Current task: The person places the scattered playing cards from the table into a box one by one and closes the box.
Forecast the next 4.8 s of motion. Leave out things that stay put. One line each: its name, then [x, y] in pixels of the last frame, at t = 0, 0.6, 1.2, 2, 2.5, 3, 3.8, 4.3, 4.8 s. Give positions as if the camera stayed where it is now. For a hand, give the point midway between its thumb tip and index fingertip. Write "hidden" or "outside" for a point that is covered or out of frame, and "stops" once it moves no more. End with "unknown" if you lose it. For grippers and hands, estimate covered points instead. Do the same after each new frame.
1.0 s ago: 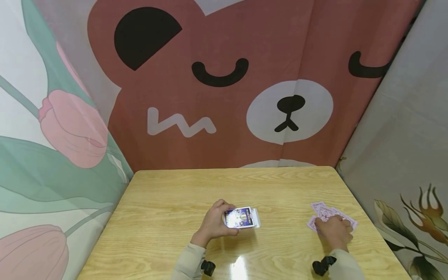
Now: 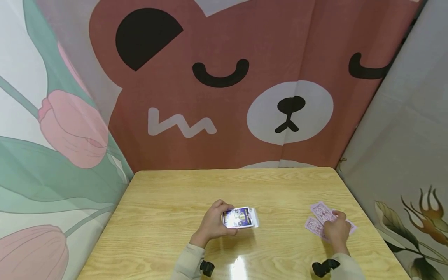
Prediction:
pink-backed playing card: [325, 213] [327, 211] [321, 212] [303, 208] [292, 205] [284, 205] [271, 206] [267, 208] [264, 214]
right hand: [336, 219] [341, 216] [338, 216] [319, 209] [307, 205] [299, 203] [285, 204] [281, 207] [277, 210]

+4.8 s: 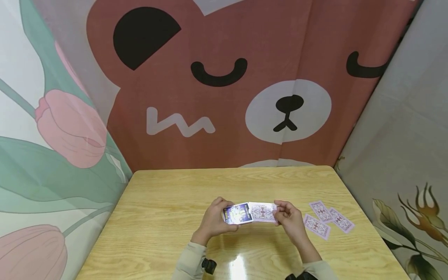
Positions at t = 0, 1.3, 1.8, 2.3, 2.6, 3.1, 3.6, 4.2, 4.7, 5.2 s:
pink-backed playing card: [262, 212] [258, 214] [256, 215] [255, 215] [255, 214] [255, 214] [254, 215] hidden hidden hidden
right hand: [276, 208] [269, 212] [264, 214] [260, 214] [260, 214] [260, 214] [256, 215] [258, 216] [266, 217] [281, 218]

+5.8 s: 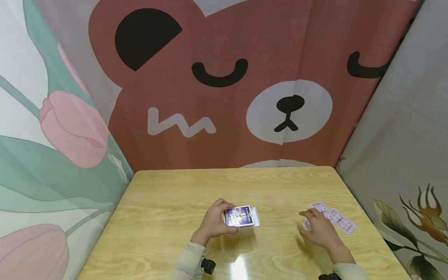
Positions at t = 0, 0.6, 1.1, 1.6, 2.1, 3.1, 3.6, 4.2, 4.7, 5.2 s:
pink-backed playing card: [311, 224] [315, 225] [314, 225] [315, 223] [314, 221] [316, 215] [316, 214] [317, 215] [303, 212] [288, 212]
right hand: [301, 222] [313, 225] [320, 226] [322, 227] [323, 224] [329, 214] [331, 212] [330, 209] [316, 208] [302, 209]

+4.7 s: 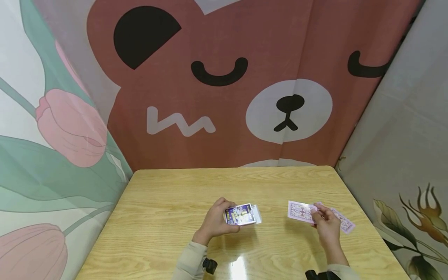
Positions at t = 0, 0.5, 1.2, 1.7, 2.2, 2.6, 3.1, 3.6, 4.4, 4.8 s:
pink-backed playing card: [302, 212] [287, 211] [274, 208] [270, 206] [266, 213] [265, 213] [260, 214] [259, 215] stops
right hand: [316, 208] [301, 209] [288, 205] [283, 202] [278, 207] [274, 206] [273, 208] [271, 212] [265, 215] [260, 216]

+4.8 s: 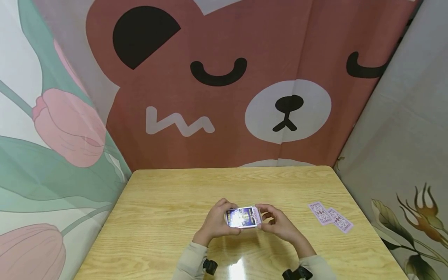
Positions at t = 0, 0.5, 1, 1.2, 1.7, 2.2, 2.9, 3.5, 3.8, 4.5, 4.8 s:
right hand: [259, 216] [260, 216] [257, 218] [258, 218] [268, 214] [281, 214] [302, 210] [320, 210] [324, 211] stops

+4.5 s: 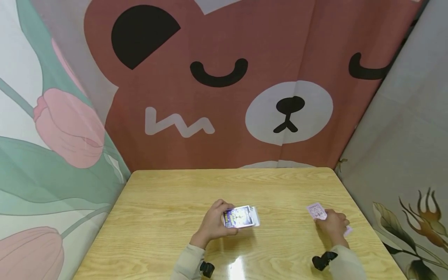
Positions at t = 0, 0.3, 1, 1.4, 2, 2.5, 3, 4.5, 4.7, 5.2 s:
pink-backed playing card: [318, 212] [318, 212] [320, 208] [319, 209] [312, 208] [305, 206] [298, 206] [273, 207] [270, 206] [265, 210]
pink-backed playing card: [347, 229] [348, 230] hidden hidden hidden hidden [331, 224] stops
right hand: [325, 217] [326, 215] [334, 212] [333, 213] [327, 212] [318, 207] [312, 206] [286, 204] [283, 204] [277, 207]

